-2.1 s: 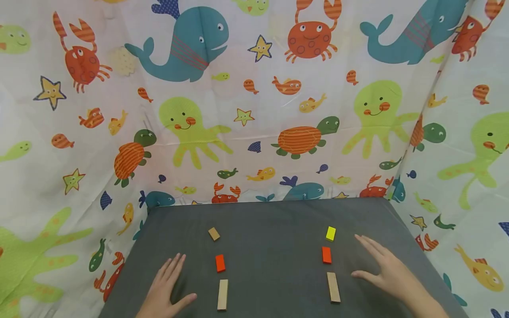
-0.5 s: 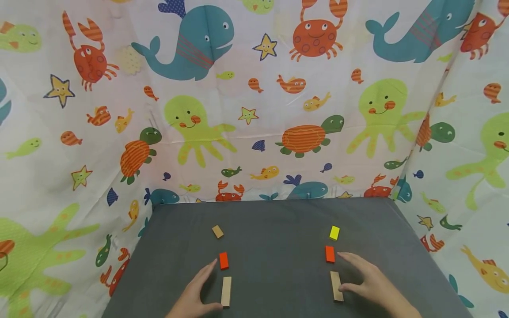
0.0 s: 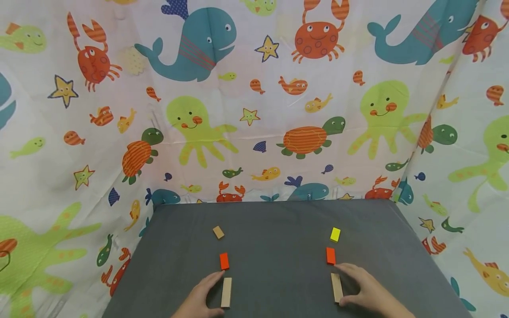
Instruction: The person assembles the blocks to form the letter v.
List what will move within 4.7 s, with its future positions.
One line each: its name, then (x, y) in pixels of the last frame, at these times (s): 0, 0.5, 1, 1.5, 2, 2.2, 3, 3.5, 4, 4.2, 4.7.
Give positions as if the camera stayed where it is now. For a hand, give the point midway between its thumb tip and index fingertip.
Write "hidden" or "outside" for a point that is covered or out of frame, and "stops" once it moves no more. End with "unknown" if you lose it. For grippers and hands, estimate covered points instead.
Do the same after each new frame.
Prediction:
long plain wooden block: (227, 292) (227, 293) (227, 295) (230, 291) (234, 283) (238, 282) (246, 281) (250, 279) (257, 279) (259, 277) (266, 275)
long plain wooden block: (337, 288) (337, 287) (337, 287) (334, 282) (324, 276) (319, 274) (312, 272) (307, 271) (304, 270) (302, 271) (298, 271)
left hand: (228, 287) (231, 291) (233, 293) (236, 287) (239, 280) (243, 280) (251, 278) (256, 276) (262, 276) (264, 275) (270, 272)
right hand: (336, 281) (334, 285) (335, 287) (330, 281) (322, 276) (318, 274) (310, 271) (306, 270) (302, 270) (300, 270) (296, 271)

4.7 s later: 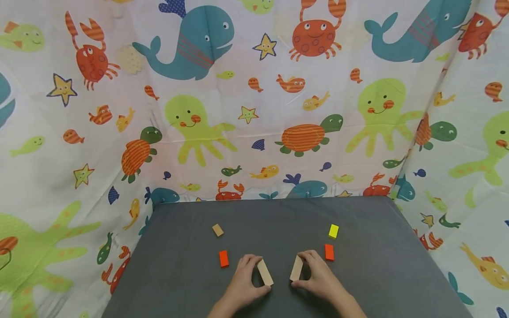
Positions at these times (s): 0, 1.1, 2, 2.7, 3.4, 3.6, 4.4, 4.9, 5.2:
long plain wooden block: (297, 268) (287, 270) stops
right hand: (295, 267) (286, 269) (286, 273) (286, 267) (298, 252) (304, 249) (323, 248) (329, 249) (330, 250)

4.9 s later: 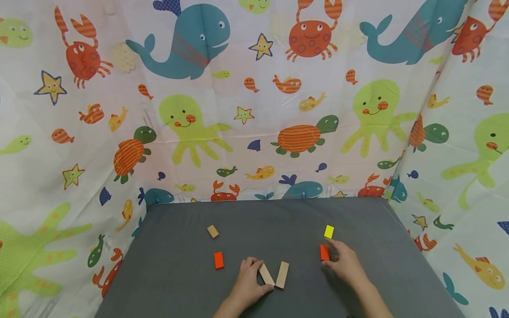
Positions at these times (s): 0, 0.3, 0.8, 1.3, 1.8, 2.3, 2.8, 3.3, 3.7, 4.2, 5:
red block: (324, 253) (324, 253) (325, 253) (324, 256) (323, 254) (321, 251) (314, 249) (310, 248) (306, 246) (302, 244) (297, 245)
right hand: (324, 250) (325, 251) (325, 253) (325, 255) (323, 254) (321, 251) (315, 249) (311, 247) (307, 246) (303, 244) (296, 245)

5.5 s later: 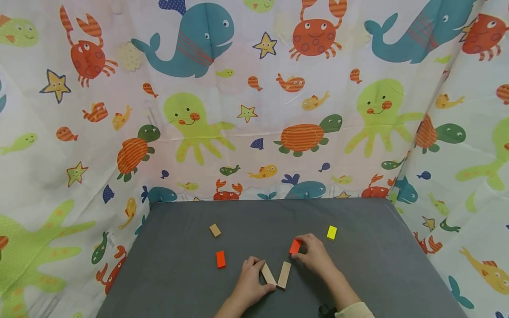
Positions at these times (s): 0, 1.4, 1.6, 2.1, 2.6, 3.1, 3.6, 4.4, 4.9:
right hand: (295, 246) (289, 254) (289, 254) (291, 252) (290, 249) (293, 240) (298, 235) (312, 232) (317, 232)

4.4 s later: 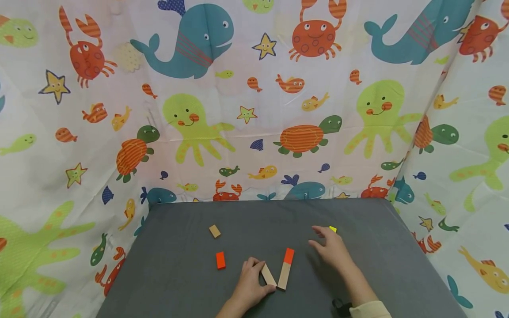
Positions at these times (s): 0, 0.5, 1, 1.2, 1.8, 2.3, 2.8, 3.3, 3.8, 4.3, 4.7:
yellow block: (332, 230) (332, 230) (332, 230) (332, 230) (332, 230) (332, 230) (330, 233) (330, 234) (330, 233) (325, 230) (318, 229)
right hand: (312, 233) (317, 233) (322, 230) (323, 231) (329, 232) (331, 232) (331, 232) (331, 233) (330, 233) (325, 230) (318, 229)

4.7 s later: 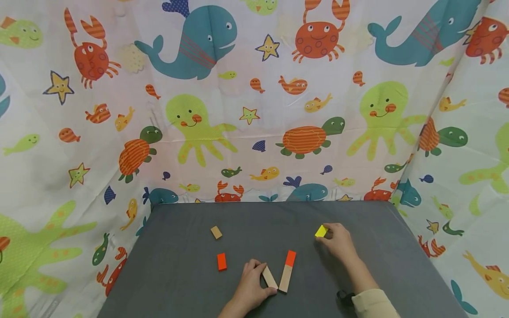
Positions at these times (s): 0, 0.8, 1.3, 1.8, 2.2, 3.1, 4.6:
yellow block: (321, 231) (311, 233) (305, 233) (300, 235) (297, 237) (294, 241) (293, 245)
right hand: (320, 231) (311, 232) (305, 233) (300, 235) (298, 237) (294, 241) (294, 243)

